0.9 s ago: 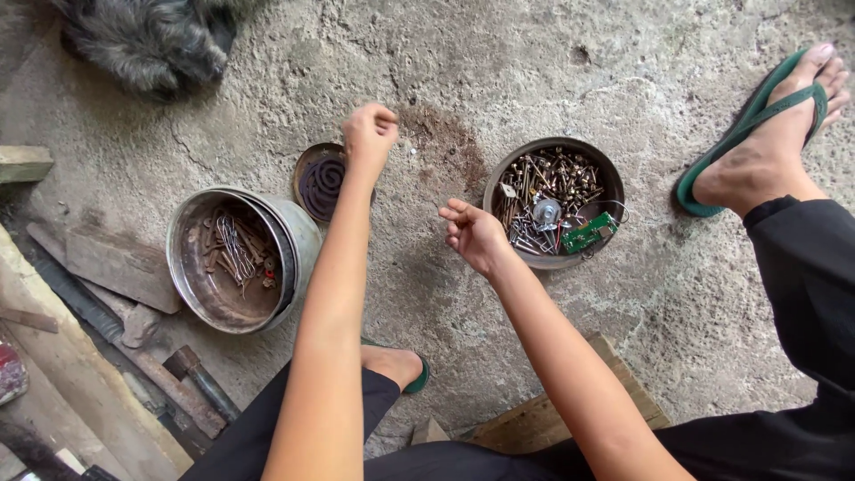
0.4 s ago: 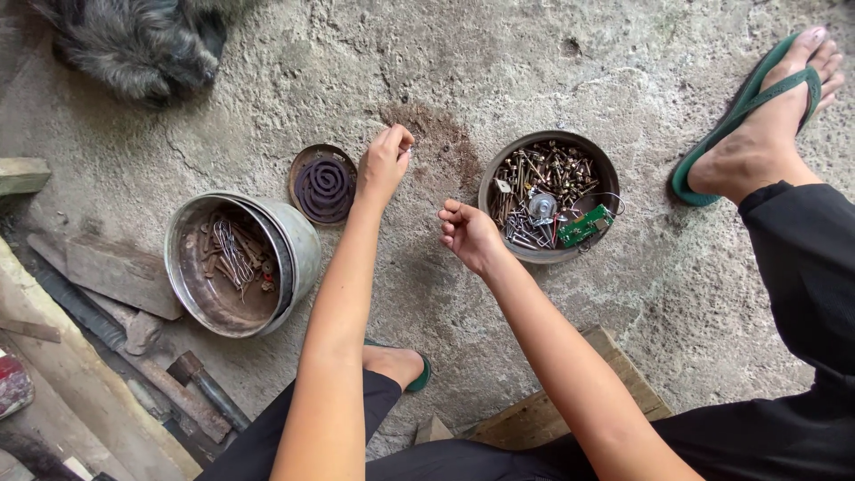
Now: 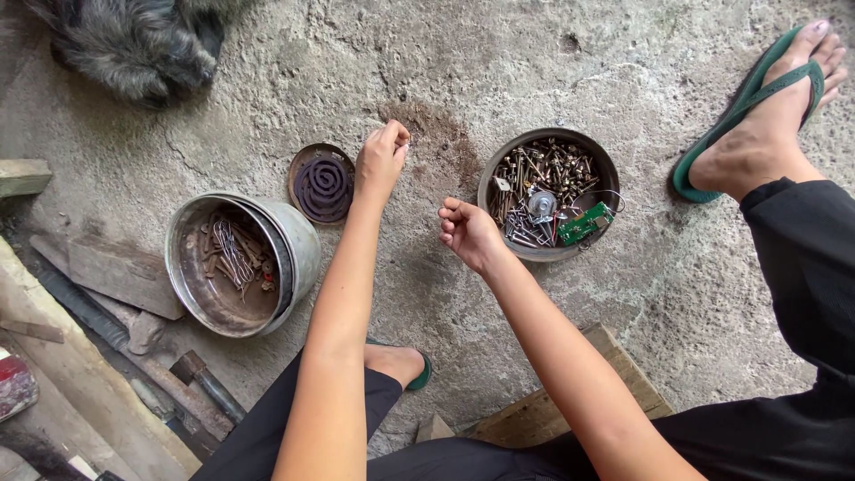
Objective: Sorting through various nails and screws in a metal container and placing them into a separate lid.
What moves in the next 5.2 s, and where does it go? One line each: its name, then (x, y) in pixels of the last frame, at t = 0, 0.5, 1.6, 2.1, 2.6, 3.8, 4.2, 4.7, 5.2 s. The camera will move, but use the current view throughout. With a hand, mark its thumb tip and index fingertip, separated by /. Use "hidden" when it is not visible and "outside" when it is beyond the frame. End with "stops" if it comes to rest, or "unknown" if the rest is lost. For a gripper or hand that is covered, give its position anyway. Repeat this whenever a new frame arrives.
left hand: (405, 146)/(403, 137) (402, 141)/(402, 143) (507, 209)/(498, 188) (519, 210)/(516, 206) (435, 152)/(434, 147) (439, 107)/(431, 104) (555, 187)/(548, 187) (469, 177)/(474, 182) (394, 206)/(396, 201)
right hand: (453, 206)/(447, 201) (455, 207)/(449, 199) (524, 211)/(519, 215) (563, 209)/(552, 210) (619, 189)/(631, 171) (605, 158)/(604, 148) (722, 209)/(737, 207) (718, 206)/(725, 211) (622, 183)/(637, 176)

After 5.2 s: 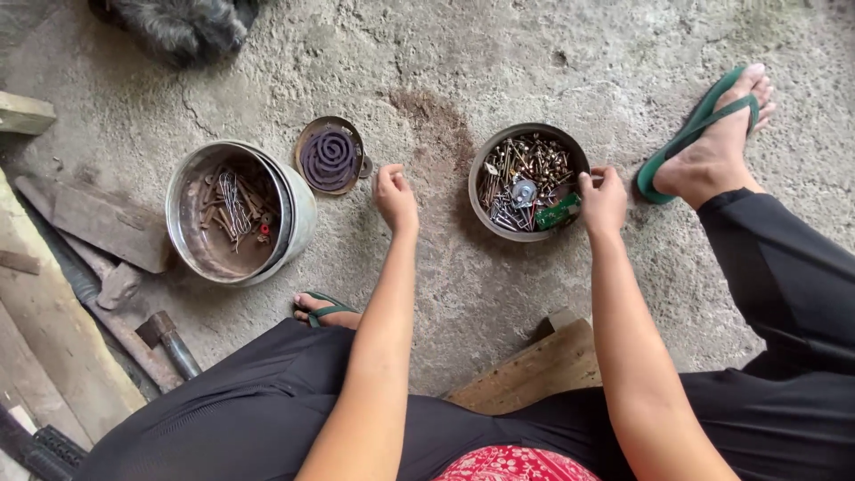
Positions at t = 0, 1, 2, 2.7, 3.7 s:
round metal tin of screws and nails: (529, 182) (525, 181) (563, 175) (559, 168) (551, 165)
left hand: (393, 173)/(396, 169) (481, 146)/(479, 153) (405, 114)/(408, 113) (419, 118)/(420, 98) (483, 130)/(486, 130)
right hand: (587, 169)/(599, 166) (572, 174)/(584, 168) (615, 171)/(626, 165) (609, 170)/(616, 166) (594, 167)/(601, 162)

